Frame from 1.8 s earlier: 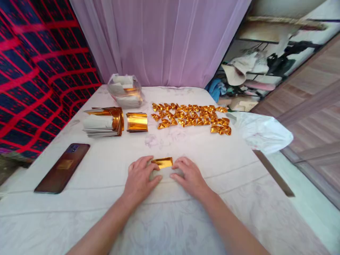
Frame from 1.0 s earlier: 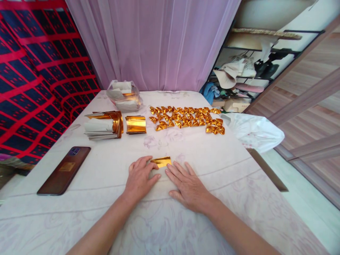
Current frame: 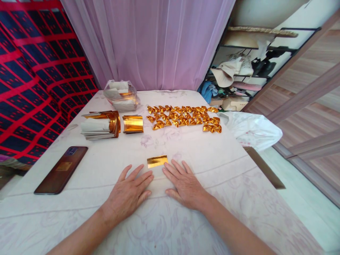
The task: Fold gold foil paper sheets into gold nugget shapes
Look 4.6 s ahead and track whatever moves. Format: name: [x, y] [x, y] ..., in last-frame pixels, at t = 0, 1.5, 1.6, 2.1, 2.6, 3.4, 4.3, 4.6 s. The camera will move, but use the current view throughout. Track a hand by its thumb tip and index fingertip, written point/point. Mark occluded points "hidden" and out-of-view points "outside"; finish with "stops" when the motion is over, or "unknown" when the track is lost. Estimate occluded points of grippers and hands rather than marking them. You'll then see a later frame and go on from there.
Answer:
left hand: [149, 191]/[156, 180] [152, 171]/[153, 172] [151, 171]/[152, 170] [155, 175]/[156, 169] [154, 174]/[157, 168] [157, 175]/[160, 173] [159, 175]/[157, 161] [149, 166]/[154, 162]
right hand: [166, 192]/[161, 170] [170, 163]/[168, 157] [169, 167]/[166, 157] [171, 168]/[167, 160] [171, 167]/[167, 160] [171, 162]/[170, 157] [160, 171]/[158, 164] [168, 163]/[166, 158]

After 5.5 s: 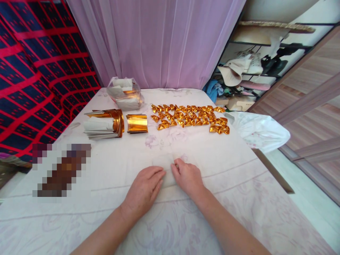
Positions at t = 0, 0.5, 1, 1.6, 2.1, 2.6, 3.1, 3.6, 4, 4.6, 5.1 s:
gold foil paper sheet: [167, 173] [169, 174] [167, 174] [165, 172] [164, 171] [163, 168] [163, 169] [162, 169] [161, 171] [162, 169] [165, 164]
left hand: [161, 180]/[166, 174] [166, 190]/[167, 173] [166, 188]/[166, 174] [157, 182]/[157, 185] [156, 176]/[159, 173] [168, 190]/[170, 177] [174, 198]/[171, 179] [173, 198]/[170, 179] [169, 194]/[168, 178] [167, 193]/[167, 178] [153, 176]/[151, 167]
right hand: [173, 165]/[174, 168] [181, 186]/[171, 174] [178, 180]/[171, 178] [176, 177]/[171, 180] [173, 170]/[171, 173] [173, 169]/[172, 172] [173, 169]/[173, 172] [173, 167]/[171, 162] [172, 169]/[172, 169] [171, 169]/[172, 168] [174, 166]/[176, 158]

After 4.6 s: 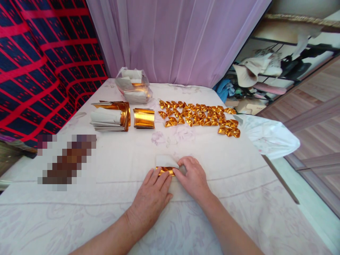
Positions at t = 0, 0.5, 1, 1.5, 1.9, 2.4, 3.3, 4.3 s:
gold foil paper sheet: [167, 166] [171, 163] [168, 168] [167, 174] [167, 174] [167, 171] stops
left hand: [171, 192]/[172, 176] [159, 174]/[157, 164] [159, 172]/[161, 168] [158, 172]/[162, 170] [159, 171]/[161, 171] [159, 170]/[159, 170] [155, 168]/[155, 169] [156, 168]/[159, 167]
right hand: [176, 168]/[178, 167] [180, 166]/[183, 157] [176, 171]/[176, 162] [175, 174]/[177, 177] [176, 172]/[180, 179] [175, 170]/[182, 178] [175, 165]/[177, 171] [175, 165]/[172, 167]

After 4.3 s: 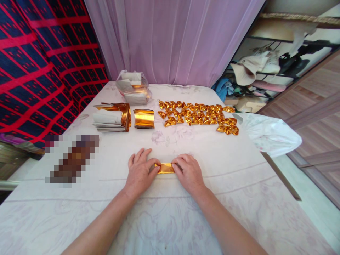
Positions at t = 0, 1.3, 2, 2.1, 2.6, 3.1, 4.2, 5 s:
left hand: [156, 166]/[159, 166] [159, 170]/[159, 166] [159, 170]/[158, 165] [158, 170]/[158, 165] [152, 172]/[160, 165] [152, 183]/[161, 175] [159, 187]/[164, 172] [159, 185]/[165, 172]
right hand: [174, 163]/[171, 165] [169, 170]/[174, 165] [167, 186]/[166, 166] [169, 185]/[169, 165] [167, 186]/[169, 165] [167, 186]/[169, 165] [173, 182]/[174, 163] [171, 183]/[170, 167]

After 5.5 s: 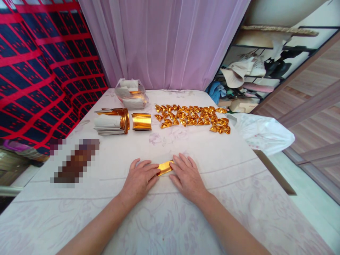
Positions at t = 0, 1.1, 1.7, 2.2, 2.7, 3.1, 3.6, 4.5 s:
left hand: [157, 175]/[161, 172] [157, 169]/[158, 170] stops
right hand: [172, 174]/[169, 165] [165, 172]/[165, 171] [166, 169]/[166, 171] [168, 168]/[168, 173] [168, 168]/[168, 173] [168, 168]/[168, 173] [168, 168]/[168, 172] [170, 173]/[163, 171]

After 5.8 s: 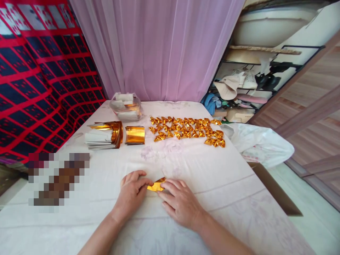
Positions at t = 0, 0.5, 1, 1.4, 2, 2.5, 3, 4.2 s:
left hand: [143, 185]/[152, 185] [148, 188]/[152, 186] [144, 186]/[152, 186] [143, 186]/[152, 185] [149, 187]/[152, 186] [151, 187]/[154, 189] [157, 191]/[155, 189] [158, 191]/[154, 190]

